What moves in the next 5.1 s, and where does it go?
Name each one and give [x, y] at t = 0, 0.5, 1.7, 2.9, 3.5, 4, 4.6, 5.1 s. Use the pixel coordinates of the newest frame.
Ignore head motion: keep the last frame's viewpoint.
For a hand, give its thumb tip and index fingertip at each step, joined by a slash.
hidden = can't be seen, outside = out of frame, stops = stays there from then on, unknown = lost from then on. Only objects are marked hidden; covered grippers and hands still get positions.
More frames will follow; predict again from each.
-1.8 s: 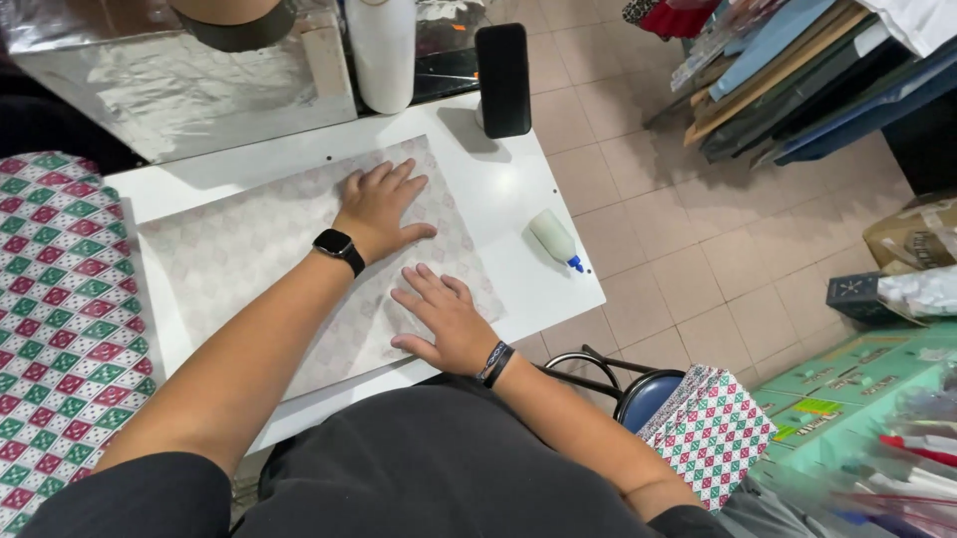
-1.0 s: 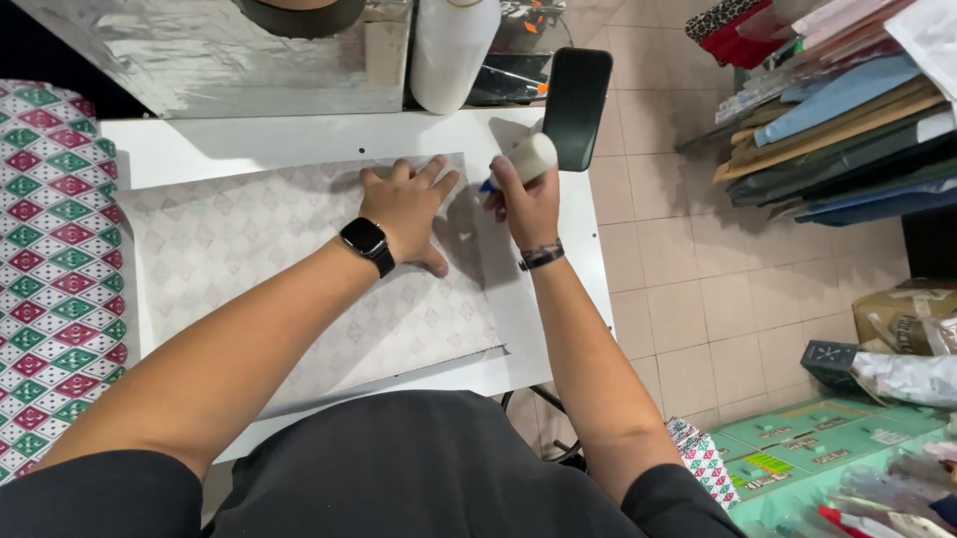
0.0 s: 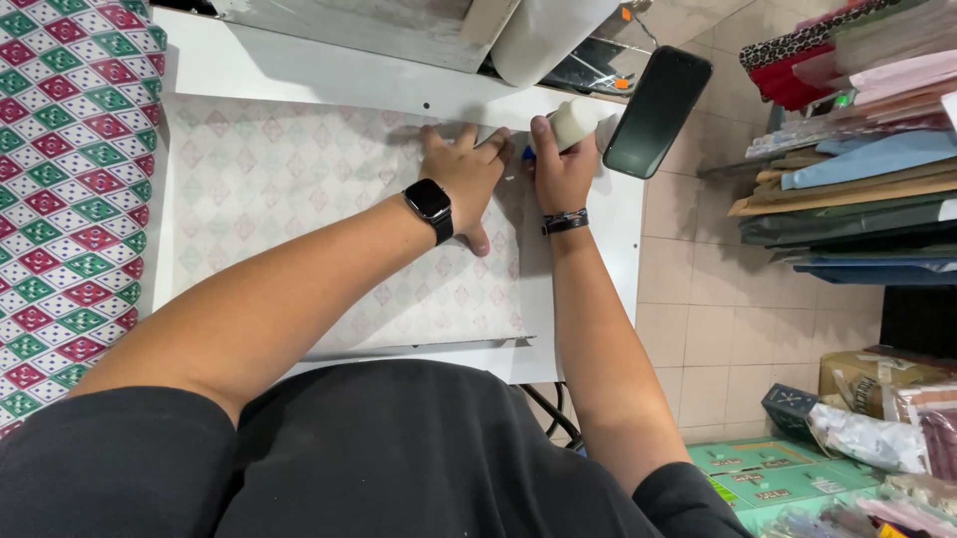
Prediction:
small glue bottle with blue nozzle: [564, 129] [561, 181] [546, 325] [543, 322] [410, 301] [261, 323] [196, 332] [244, 336]
diamond-patterned wrapping paper sheet: [347, 227] [349, 220] [342, 225] [373, 211] [368, 222] [349, 227] [338, 226] [336, 233]
left hand: [485, 254]/[507, 151] [484, 257]/[509, 149] [485, 259]/[505, 166] [354, 320]/[372, 220] [223, 323]/[269, 267] [208, 328]/[275, 259] [218, 315]/[275, 256] [208, 329]/[269, 257]
right hand: [545, 116]/[554, 122] [537, 173]/[547, 178] [516, 322]/[521, 329] [561, 332]/[527, 296] [409, 299]/[407, 276] [230, 332]/[257, 302] [152, 350]/[196, 321] [199, 348]/[240, 324]

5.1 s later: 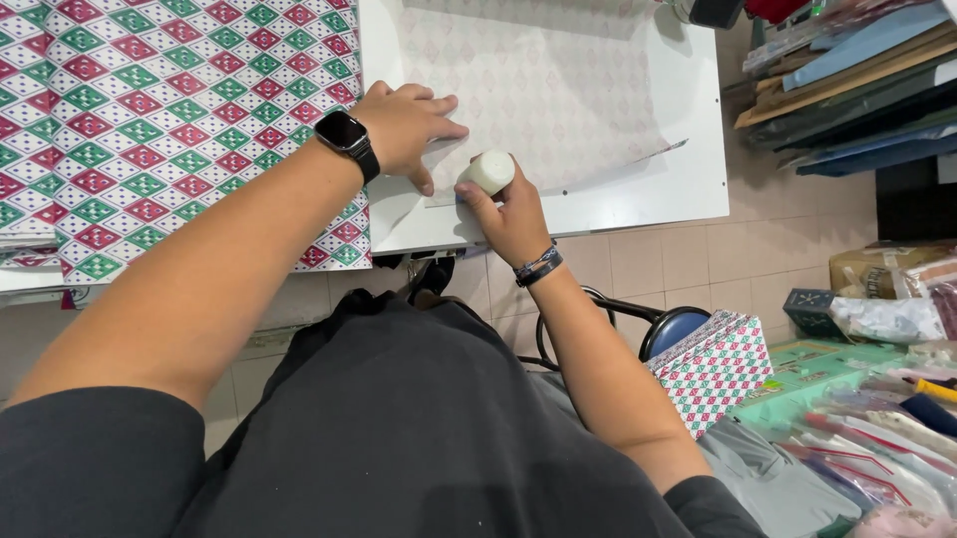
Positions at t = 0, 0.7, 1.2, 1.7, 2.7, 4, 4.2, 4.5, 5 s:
small glue bottle with blue nozzle: [489, 173] [558, 174] [605, 172] [642, 175] [708, 176] [701, 158] [705, 149] [714, 148] [714, 148]
diamond-patterned wrapping paper sheet: [531, 93] [531, 95] [532, 90] [533, 92] [538, 92] [570, 147] [580, 145] [574, 122] [567, 158]
left hand: [430, 196]/[463, 133] [427, 194]/[464, 134] [430, 191]/[460, 135] [431, 193]/[461, 137] [434, 192]/[462, 137] [537, 243]/[539, 237] [569, 240]/[557, 235] [598, 209]/[591, 202] [605, 181]/[585, 175]
right hand: [460, 185]/[473, 173] [532, 176]/[544, 167] [577, 168]/[594, 165] [622, 168]/[638, 170] [702, 161]/[708, 167] [696, 148]/[708, 163] [713, 141]/[731, 145] [725, 195]/[740, 177] [626, 239]/[640, 207]

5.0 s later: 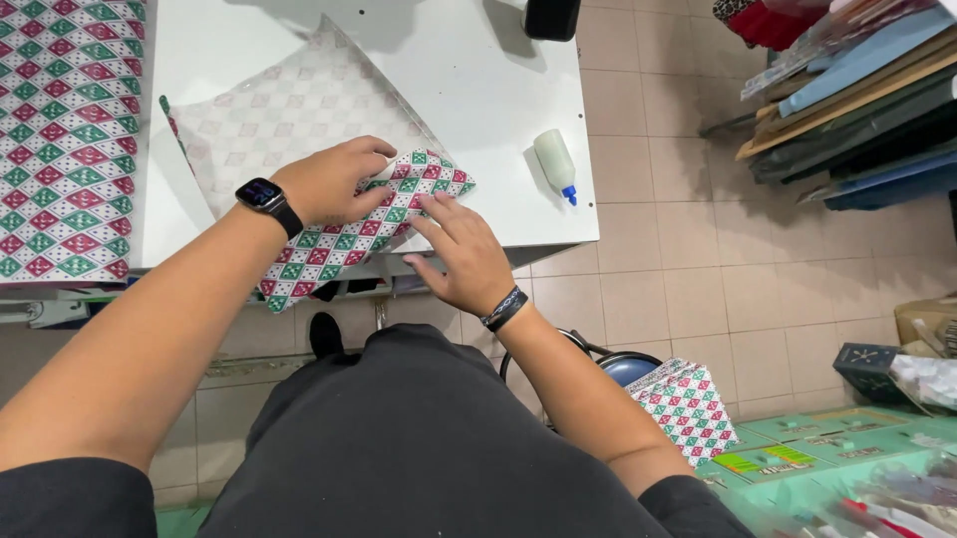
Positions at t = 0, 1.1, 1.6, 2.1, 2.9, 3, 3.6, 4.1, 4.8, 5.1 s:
diamond-patterned wrapping paper sheet: [314, 164] [293, 152] [293, 148] [295, 129] [296, 123] [294, 124] [307, 97] [326, 95] [329, 96] [331, 104]
left hand: [390, 192]/[376, 187] [385, 155]/[387, 157] [379, 148]/[381, 152] [380, 129]/[381, 128] [383, 124]/[383, 130] [382, 126]/[383, 130] [375, 136]/[385, 126] [345, 196]/[358, 196] [247, 242]/[279, 227] [227, 252]/[254, 232]
right hand: [407, 255]/[408, 217] [343, 262]/[354, 205] [342, 258]/[349, 196] [337, 253]/[346, 179] [332, 254]/[345, 177] [333, 256]/[345, 183] [339, 259]/[359, 189] [339, 257]/[375, 178] [404, 222]/[455, 170] [408, 221]/[460, 173]

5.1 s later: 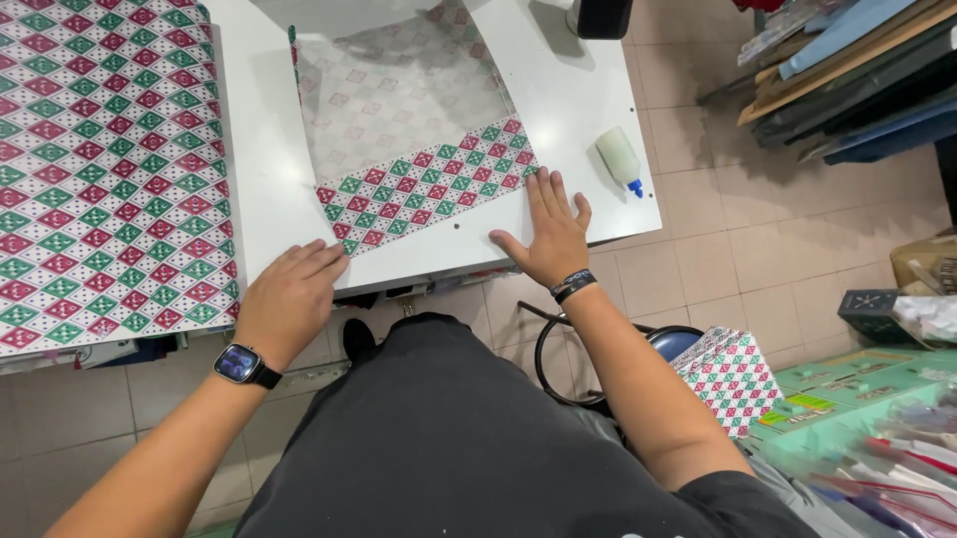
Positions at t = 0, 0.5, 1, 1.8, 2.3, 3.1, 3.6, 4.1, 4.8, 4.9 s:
diamond-patterned wrapping paper sheet: [411, 127] [423, 140] [428, 153] [428, 150] [440, 143] stops
left hand: [326, 280]/[346, 258] [455, 262]/[456, 238] [474, 250]/[449, 244] [450, 248]/[432, 244] [442, 232]/[447, 222] [450, 229]/[446, 226] [458, 236]/[448, 226] [461, 241]/[450, 227] [475, 240]/[499, 243] [476, 235]/[504, 242]
right hand: [491, 232]/[530, 179] [474, 294]/[503, 259] [552, 182]/[552, 184] [550, 175]/[552, 173] [493, 237]/[497, 233] [480, 249]/[482, 241] [478, 248]/[477, 240] [472, 283]/[464, 227] [539, 252]/[512, 225] [546, 245]/[512, 222]

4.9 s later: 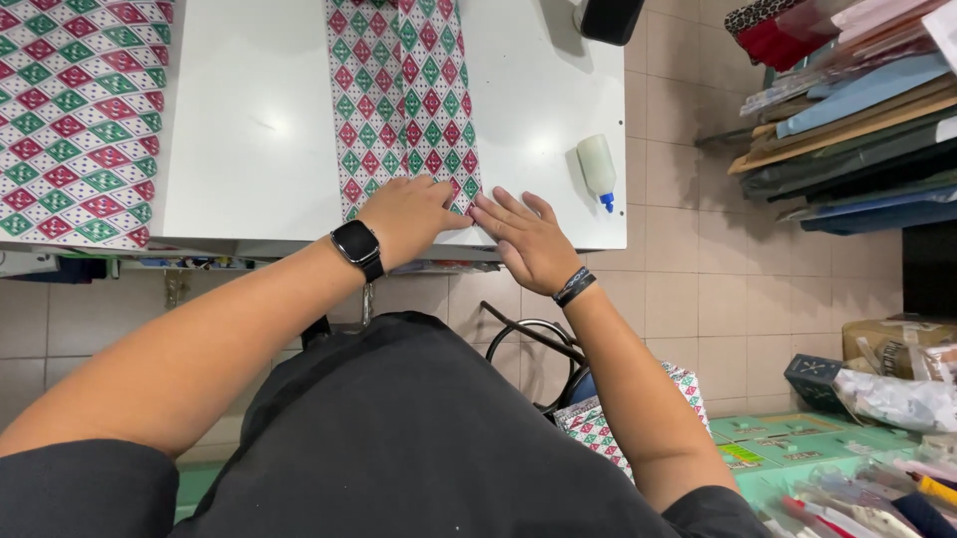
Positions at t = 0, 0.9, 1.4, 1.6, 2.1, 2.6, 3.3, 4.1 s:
diamond-patterned wrapping paper sheet: [404, 108] [418, 83] [329, 64] [293, 42] [255, 20] [304, 65] [402, 227] [457, 259]
left hand: [431, 216]/[459, 230] [428, 214]/[470, 223] [410, 213]/[442, 229] [355, 191]/[362, 210] [348, 175]/[346, 126] [347, 177]/[324, 111] [387, 255]/[338, 209] [346, 367]/[350, 335]
right hand: [502, 242]/[472, 211] [457, 74]/[450, 35] [448, 67]/[449, 7] [438, 144]/[417, 96] [349, 201]/[377, 134] [434, 190]/[488, 145] [518, 275]/[507, 253] [494, 318]/[475, 317]

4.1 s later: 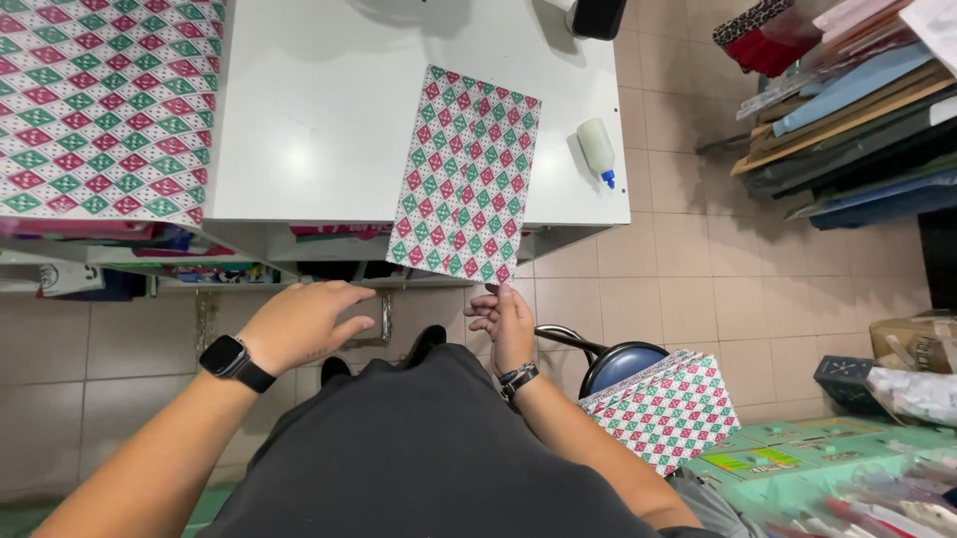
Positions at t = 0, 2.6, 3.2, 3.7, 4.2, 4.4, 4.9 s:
diamond-patterned wrapping paper sheet: [465, 175] [666, 410] [679, 413] stops
diamond-patterned wrapping paper sheet: [105, 111] [265, 159] [221, 172] [350, 154] [387, 160] [396, 132] [371, 126]
left hand: [367, 319]/[370, 295] [240, 196]/[252, 171] [80, 96]/[112, 118] outside/[162, 37] [257, 86]/[263, 96] [302, 69]/outside [475, 126]/[485, 85]
right hand: [505, 287]/[487, 289] [567, 411]/[558, 418] [409, 351]/[416, 344] [369, 316]/[389, 294] [442, 225]/[457, 212] [434, 202]/[451, 175] [444, 213]/[449, 178]

